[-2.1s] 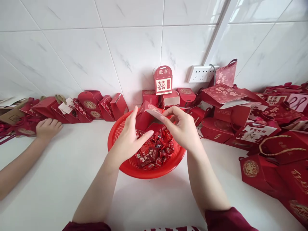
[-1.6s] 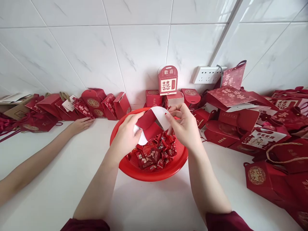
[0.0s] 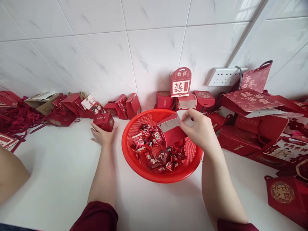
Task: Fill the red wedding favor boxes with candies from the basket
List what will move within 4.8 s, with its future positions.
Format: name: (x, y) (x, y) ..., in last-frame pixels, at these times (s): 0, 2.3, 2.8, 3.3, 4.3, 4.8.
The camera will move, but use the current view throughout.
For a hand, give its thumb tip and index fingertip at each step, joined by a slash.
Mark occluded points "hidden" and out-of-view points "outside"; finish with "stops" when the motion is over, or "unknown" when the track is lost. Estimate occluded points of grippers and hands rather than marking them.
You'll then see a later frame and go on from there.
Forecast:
small red hexagonal favor box with cord handle: (103, 121) hidden (100, 93) (104, 136) (107, 98) (106, 99)

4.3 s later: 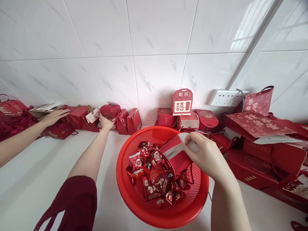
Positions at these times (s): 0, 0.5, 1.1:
left hand: (116, 120)/(102, 113) (118, 121)/(103, 118) (115, 129)/(112, 128)

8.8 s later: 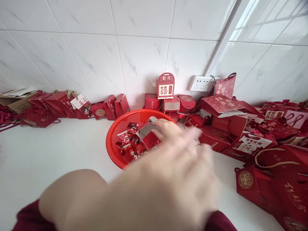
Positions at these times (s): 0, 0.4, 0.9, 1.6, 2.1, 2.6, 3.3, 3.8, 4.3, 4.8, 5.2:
red favor box with white-lined flaps: (149, 135) (146, 132) (148, 125) (141, 126) (128, 120) (123, 124) (126, 133) (120, 121) (136, 134) (143, 142) (142, 138)
left hand: (188, 191)/(196, 171) (138, 132)/(143, 127) (137, 130)/(142, 120) (132, 122)/(125, 114) (116, 114)/(109, 126) (110, 113)/(105, 129) (119, 123)/(112, 134) (106, 112)/(103, 125) (131, 123)/(120, 133) (143, 129)/(131, 135) (139, 128)/(128, 135)
right hand: (155, 130)/(150, 127) (159, 121)/(148, 117) (149, 124)/(156, 120) (154, 121)/(153, 114) (153, 134)/(147, 136) (154, 157)/(138, 146) (153, 152)/(147, 151) (163, 127)/(161, 120) (160, 159)/(154, 150) (164, 137)/(163, 133) (157, 134)/(149, 132)

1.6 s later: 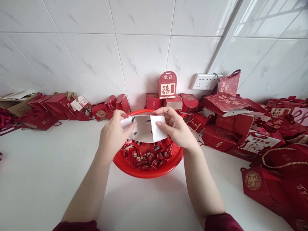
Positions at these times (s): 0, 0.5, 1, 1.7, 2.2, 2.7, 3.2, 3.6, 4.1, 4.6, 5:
red favor box with white-lined flaps: (144, 128) (131, 122) (126, 126) (129, 135) (122, 123) (139, 137) (146, 144) (145, 140) (126, 120) (133, 125) (135, 125)
left hand: (135, 124)/(127, 116) (118, 116)/(110, 129) (111, 116)/(107, 132) (121, 125)/(114, 137) (108, 114)/(104, 128) (133, 124)/(122, 135) (146, 131)/(133, 137) (141, 130)/(131, 137) (115, 116)/(106, 127) (123, 120)/(112, 129) (125, 120)/(115, 129)
right hand: (158, 123)/(156, 115) (156, 135)/(150, 137) (157, 159)/(141, 147) (156, 154)/(151, 153) (166, 128)/(163, 120) (164, 160)/(157, 151) (168, 139)/(166, 134) (160, 136)/(152, 134) (164, 148)/(164, 154) (156, 162)/(150, 161) (160, 161)/(152, 166)

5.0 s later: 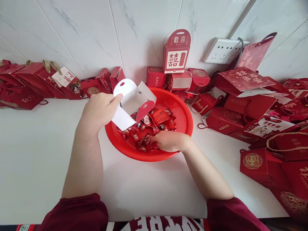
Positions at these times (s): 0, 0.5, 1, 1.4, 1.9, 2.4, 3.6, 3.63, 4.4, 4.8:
red favor box with white-lined flaps: (133, 104) (131, 104) (146, 123) (153, 113) (153, 113) (153, 113) (152, 114) (153, 114) (162, 113) (161, 113)
red candy packet with white round emblem: hidden hidden (173, 123) (174, 120) (166, 119) (166, 114) hidden hidden hidden hidden
left hand: (120, 98)/(108, 109) (118, 98)/(106, 109) (143, 113)/(135, 121) (168, 118)/(166, 134) (160, 110)/(154, 130) (161, 113)/(155, 130) (131, 117)/(127, 122) (132, 118)/(126, 123) (135, 114)/(138, 115) (133, 120)/(134, 117)
right hand: (161, 143)/(152, 148) (154, 150)/(148, 150) (175, 129)/(171, 110) (175, 128)/(178, 103) (165, 129)/(168, 117) (170, 121)/(168, 110) (161, 126)/(153, 113) (162, 125)/(154, 113) (171, 122)/(161, 112) (172, 122)/(161, 113)

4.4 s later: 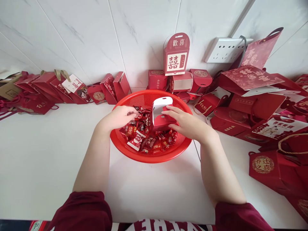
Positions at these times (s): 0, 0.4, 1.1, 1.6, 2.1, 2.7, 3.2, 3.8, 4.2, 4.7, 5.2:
red favor box with white-lined flaps: (163, 115) (163, 115) (160, 115) (159, 115) (161, 119) (166, 114) (166, 114) (166, 114) (166, 114) (166, 114) (163, 123)
orange-red candy with gold lettering: (130, 130) (130, 130) (130, 130) (133, 128) (136, 126) (154, 115) (153, 119) (155, 114) (159, 125) (162, 118) (174, 110)
left hand: (137, 117)/(140, 117) (136, 122)/(136, 119) (132, 131)/(134, 133) (138, 141)/(138, 137) (137, 121)/(145, 120) (155, 109)/(155, 105) (160, 120)/(153, 123) (159, 118)/(156, 120) (163, 127)/(159, 130) (156, 114)/(154, 125) (161, 122)/(160, 120)
right hand: (173, 124)/(162, 114) (173, 124)/(162, 114) (171, 124)/(161, 115) (170, 125)/(160, 114) (167, 121)/(162, 114) (161, 117)/(165, 127) (158, 124)/(164, 132) (161, 119)/(167, 127) (162, 121)/(169, 133) (165, 131)/(164, 140) (177, 110)/(175, 117)

